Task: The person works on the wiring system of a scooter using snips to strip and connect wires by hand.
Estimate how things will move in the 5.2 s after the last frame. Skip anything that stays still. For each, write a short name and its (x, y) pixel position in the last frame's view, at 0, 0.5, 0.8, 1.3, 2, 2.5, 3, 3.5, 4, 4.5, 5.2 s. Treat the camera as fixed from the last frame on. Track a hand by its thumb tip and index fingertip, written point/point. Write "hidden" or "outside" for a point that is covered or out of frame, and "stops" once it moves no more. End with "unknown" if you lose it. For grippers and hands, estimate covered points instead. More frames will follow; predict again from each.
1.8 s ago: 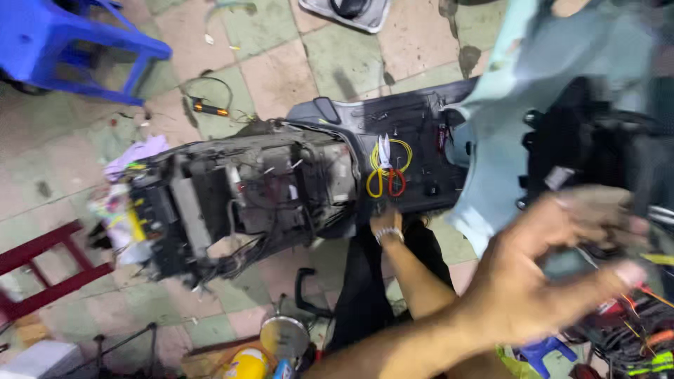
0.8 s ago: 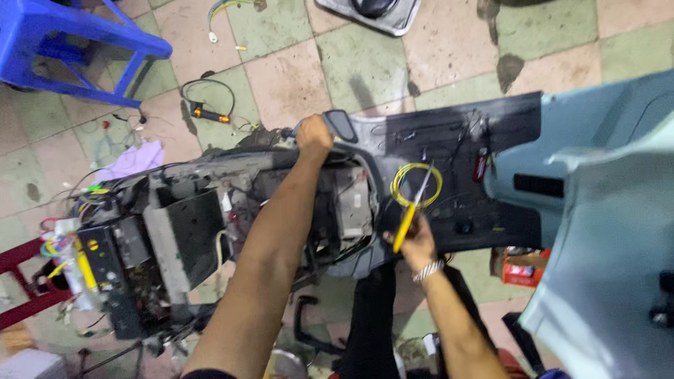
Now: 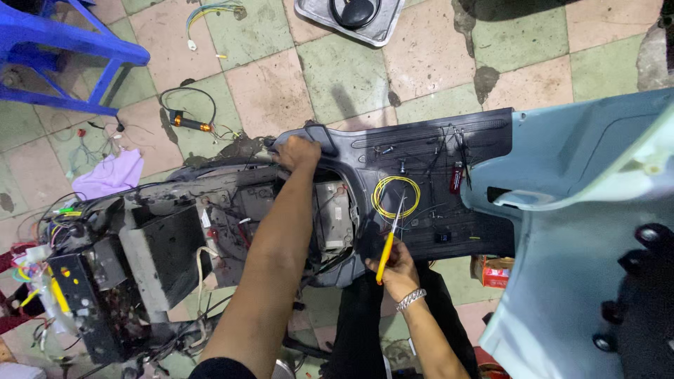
snips with yellow and red handles: (392, 236) (400, 336) outside outside hidden hidden hidden hidden hidden hidden outside
bundle of coloured wires with white connector: hidden hidden (598, 292) (598, 292) outside outside outside outside outside outside outside
left hand: (318, 143)/(305, 142) (346, 280)/(353, 281) outside outside outside outside outside outside outside unknown
right hand: (365, 261)/(381, 234) (377, 370)/(392, 325) outside outside outside outside outside outside outside unknown

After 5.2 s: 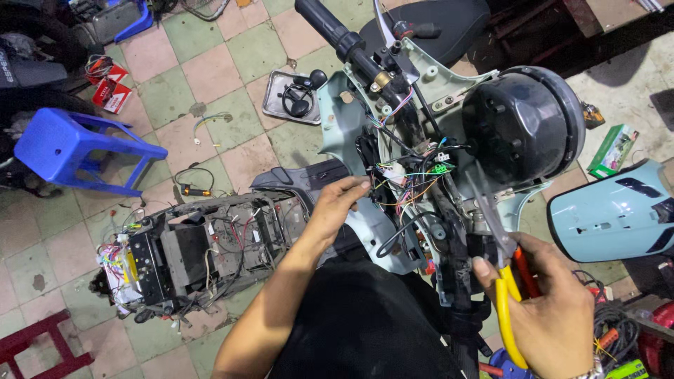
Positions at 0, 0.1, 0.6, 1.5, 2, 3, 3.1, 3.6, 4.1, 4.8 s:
snips with yellow and red handles: (507, 259) (498, 257) (470, 257) (429, 237) (429, 232) (435, 227) (438, 224) (448, 212) stops
left hand: (367, 187)/(373, 183) (367, 189)/(374, 187) (345, 195)/(354, 197) (374, 204)/(376, 196) (377, 198)/(383, 187) (380, 195)/(386, 185) (373, 187)/(387, 186) (364, 183)/(386, 166) (365, 188)/(387, 170) (369, 193)/(393, 170)
right hand: (478, 266)/(511, 241) (470, 268)/(503, 240) (445, 273)/(470, 239) (406, 257)/(444, 221) (406, 250)/(444, 217) (409, 242)/(444, 212) (412, 240)/(445, 213) (418, 219)/(461, 220) (417, 218)/(460, 218) (419, 220)/(457, 213)

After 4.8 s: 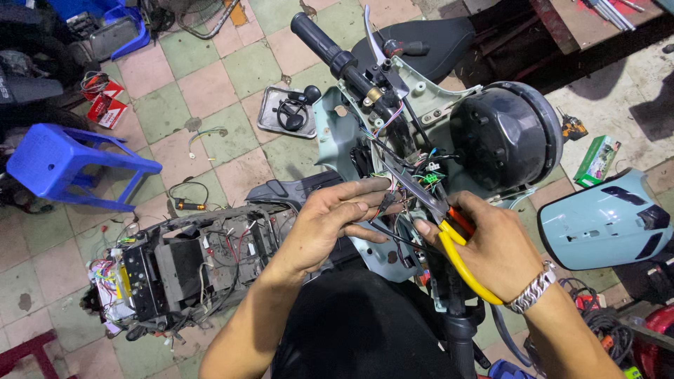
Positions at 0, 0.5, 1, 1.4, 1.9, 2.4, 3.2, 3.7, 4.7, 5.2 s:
snips with yellow and red handles: (444, 218) (446, 218) (448, 208) (447, 206) (447, 208) (447, 207) (448, 216) (450, 217) (464, 216) (463, 222)
bundle of coloured wires with white connector: (393, 194) (394, 194) (389, 191) (389, 191) (389, 188) (390, 188) (395, 186) (398, 185) (407, 180) (412, 180)
left hand: (367, 201)/(389, 180) (367, 201)/(389, 180) (367, 215)/(380, 196) (383, 219)/(383, 209) (381, 218)/(384, 211) (382, 220)/(386, 212) (396, 186)/(399, 172) (394, 181)/(399, 173) (401, 172)/(406, 161) (404, 173)/(410, 162)
right hand: (415, 227)/(451, 221) (417, 227)/(452, 222) (419, 216)/(453, 212) (418, 216)/(449, 205) (418, 218)/(448, 207) (418, 217)/(449, 206) (419, 223)/(459, 222) (423, 228)/(453, 203) (439, 227)/(467, 207) (438, 226)/(458, 217)

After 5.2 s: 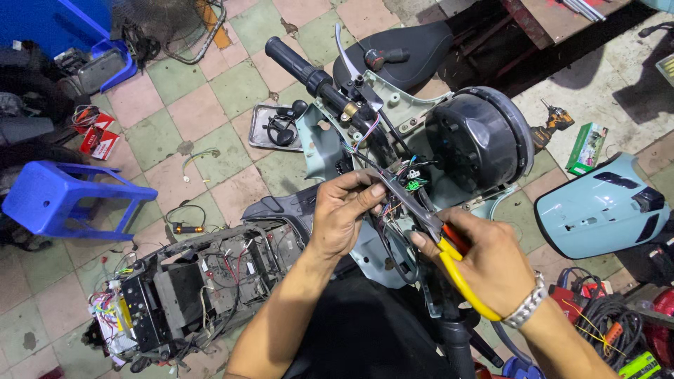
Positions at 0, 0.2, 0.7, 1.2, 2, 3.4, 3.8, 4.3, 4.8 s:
snips with yellow and red handles: (440, 234) (449, 236) (476, 283) (489, 231) (489, 222) stops
bundle of coloured wires with white connector: (386, 196) (388, 197) (376, 197) (372, 197) (362, 200) (385, 197) (391, 198) stops
left hand: (378, 190)/(383, 178) (379, 192)/(385, 184) (358, 195)/(360, 188) (352, 198)/(354, 191) (344, 219)/(342, 214) (365, 182)/(359, 162) (371, 185)/(373, 175) (375, 185)/(376, 176) (377, 185)/(377, 175)
right hand: (415, 241)/(436, 229) (428, 243)/(434, 249) (464, 306)/(497, 262) (490, 254)/(501, 223) (376, 197)/(378, 190) (416, 205)/(419, 195) (409, 205)/(411, 197) stops

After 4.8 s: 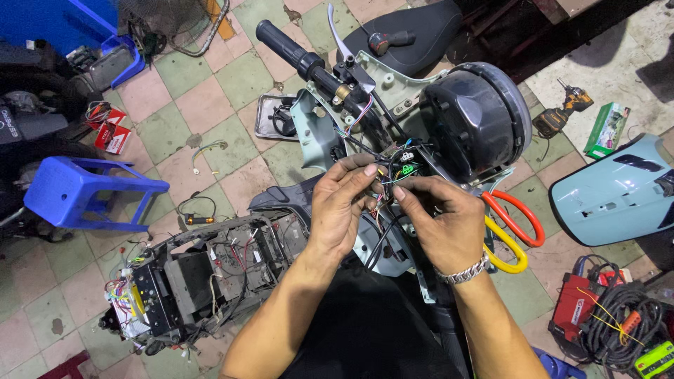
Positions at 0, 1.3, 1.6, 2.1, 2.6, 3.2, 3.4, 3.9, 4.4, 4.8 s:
bundle of coloured wires with white connector: (382, 183) (372, 185) stops
left hand: (367, 170)/(369, 160) (368, 191)/(366, 187) (364, 204)/(361, 178) (363, 196)/(360, 189) (353, 180)/(353, 170) (354, 181)/(350, 170) (353, 181)/(349, 168) (355, 181)/(351, 170) (349, 183)/(355, 172) (364, 193)/(367, 183)
right hand: (397, 192)/(402, 182) (389, 196)/(394, 193) (381, 201)/(386, 191) (386, 204)/(391, 198) (383, 195)/(387, 185) (384, 193)/(388, 184) (385, 192)/(388, 184) (384, 191)/(387, 183) (387, 191)/(389, 184) (385, 198)/(382, 187)

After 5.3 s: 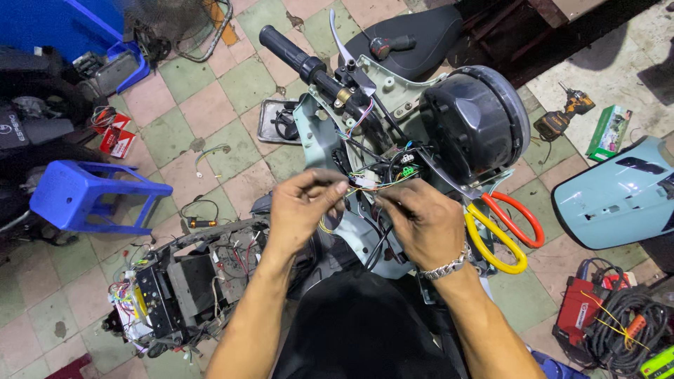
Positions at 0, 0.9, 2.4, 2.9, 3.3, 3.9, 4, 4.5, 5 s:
left hand: (345, 186)/(347, 178) (350, 186)/(350, 174) (367, 198)/(370, 185) (369, 179)/(367, 175) (334, 195)/(335, 189) (333, 201)/(329, 192) (332, 200)/(327, 194) (335, 202)/(338, 195) (359, 196)/(361, 187)
right hand: (380, 201)/(382, 190) (377, 196)/(377, 184) (383, 199)/(384, 172) (383, 188)/(382, 178) (397, 184)/(398, 176) (377, 192)/(373, 181) (379, 192)/(379, 182) (379, 196)/(382, 190) (374, 198)/(376, 190)

